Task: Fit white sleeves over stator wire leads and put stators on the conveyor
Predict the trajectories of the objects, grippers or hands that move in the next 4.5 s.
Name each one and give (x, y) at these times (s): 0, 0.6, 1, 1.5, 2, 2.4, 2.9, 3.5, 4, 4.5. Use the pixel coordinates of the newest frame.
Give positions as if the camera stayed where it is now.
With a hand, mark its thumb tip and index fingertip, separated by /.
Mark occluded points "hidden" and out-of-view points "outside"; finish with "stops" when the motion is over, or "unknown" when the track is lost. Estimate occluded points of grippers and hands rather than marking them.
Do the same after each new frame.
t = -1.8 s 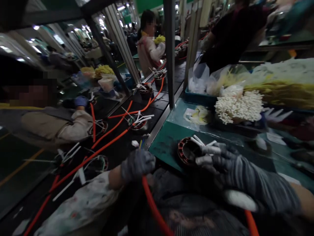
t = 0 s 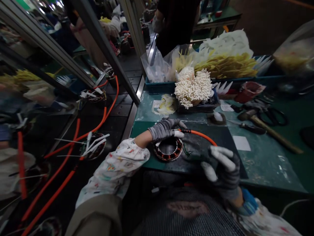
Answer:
stator with orange cable and white sleeves: (168, 147) (168, 150) (166, 146) (166, 146) (166, 146) (169, 146) (165, 147) (170, 155) (173, 157) (172, 157)
curved green circuit board: (195, 157) (197, 153) (206, 134) (189, 137) (191, 137) (201, 139) (183, 149) hidden hidden hidden
left hand: (182, 136)/(185, 131) (198, 161)/(194, 141) (187, 149)/(188, 138) (155, 107)/(152, 106) unknown
right hand: (203, 161)/(207, 154) (197, 162)/(192, 160) (195, 138)/(200, 139) (179, 150)/(176, 148) (187, 146)/(186, 144) (203, 130)/(197, 136) (178, 149)/(172, 143) (175, 167)/(165, 163) (182, 176)/(171, 175) (183, 181)/(172, 176)

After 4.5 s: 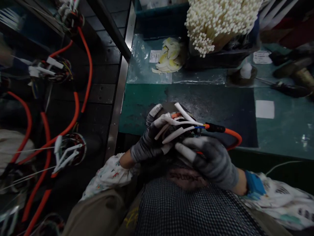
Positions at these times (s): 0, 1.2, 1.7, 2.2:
left hand: (171, 144)/(169, 118) (164, 149)/(152, 124) unknown
right hand: (183, 150)/(172, 146) (174, 142)/(164, 139) unknown

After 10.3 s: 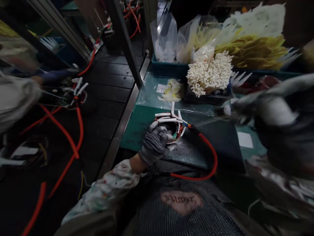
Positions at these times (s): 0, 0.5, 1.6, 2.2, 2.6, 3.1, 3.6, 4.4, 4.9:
curved green circuit board: (174, 136) (174, 136) hidden (175, 135) (175, 137) (176, 138) (177, 131) (178, 131) (178, 128)
white zip tie: (212, 121) (180, 148) (176, 139) (174, 138) (178, 132) (182, 127) (185, 122) (186, 121) (193, 118)
left hand: (175, 142)/(172, 139) (176, 143)/(171, 138) (176, 143)/(171, 140) (177, 142)/(173, 139) (163, 138)/(169, 135) (163, 144)/(164, 138) (169, 142)/(166, 137) stops
right hand: (243, 96)/(248, 101) (197, 161)/(188, 163) (176, 131)/(174, 130) (168, 142)/(167, 144) (174, 125)/(175, 112) (183, 99)/(185, 91) (227, 80)/(222, 78) (178, 159)/(171, 153) (172, 128)/(167, 129)

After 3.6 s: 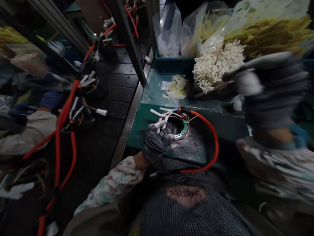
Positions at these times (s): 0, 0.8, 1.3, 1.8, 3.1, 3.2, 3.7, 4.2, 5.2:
stator with orange cable and white sleeves: (175, 127) (176, 126) (174, 129) (175, 128) (175, 126) (175, 127) (180, 142) (180, 144) hidden
small translucent glue bottle: (237, 104) (237, 104) (237, 104) (237, 104) (240, 99) (256, 101) (196, 167) (197, 166) (216, 141)
curved green circuit board: (184, 129) (184, 129) (184, 126) (184, 123) (183, 130) (184, 129) (187, 153) hidden hidden
white zip tie: (192, 119) (193, 118) (200, 116) (195, 118) (194, 118) (193, 118) (211, 166) (201, 163) hidden
white zip tie: hidden (174, 135) (175, 139) (178, 145) (173, 144) (174, 145) (184, 174) (187, 174) hidden
left hand: (175, 140)/(171, 135) (177, 143)/(173, 136) (176, 142)/(173, 138) (176, 142)/(173, 137) (173, 121)/(173, 109) (171, 122)/(171, 110) (174, 155)/(176, 135) (175, 164)/(177, 141) unknown
right hand: (240, 74)/(234, 72) (185, 158)/(178, 151) (178, 126)/(173, 127) (177, 142)/(173, 140) (236, 98)/(239, 101) (243, 104)/(246, 106) (195, 168)/(188, 158) (195, 163)/(196, 167) (208, 141)/(212, 137)

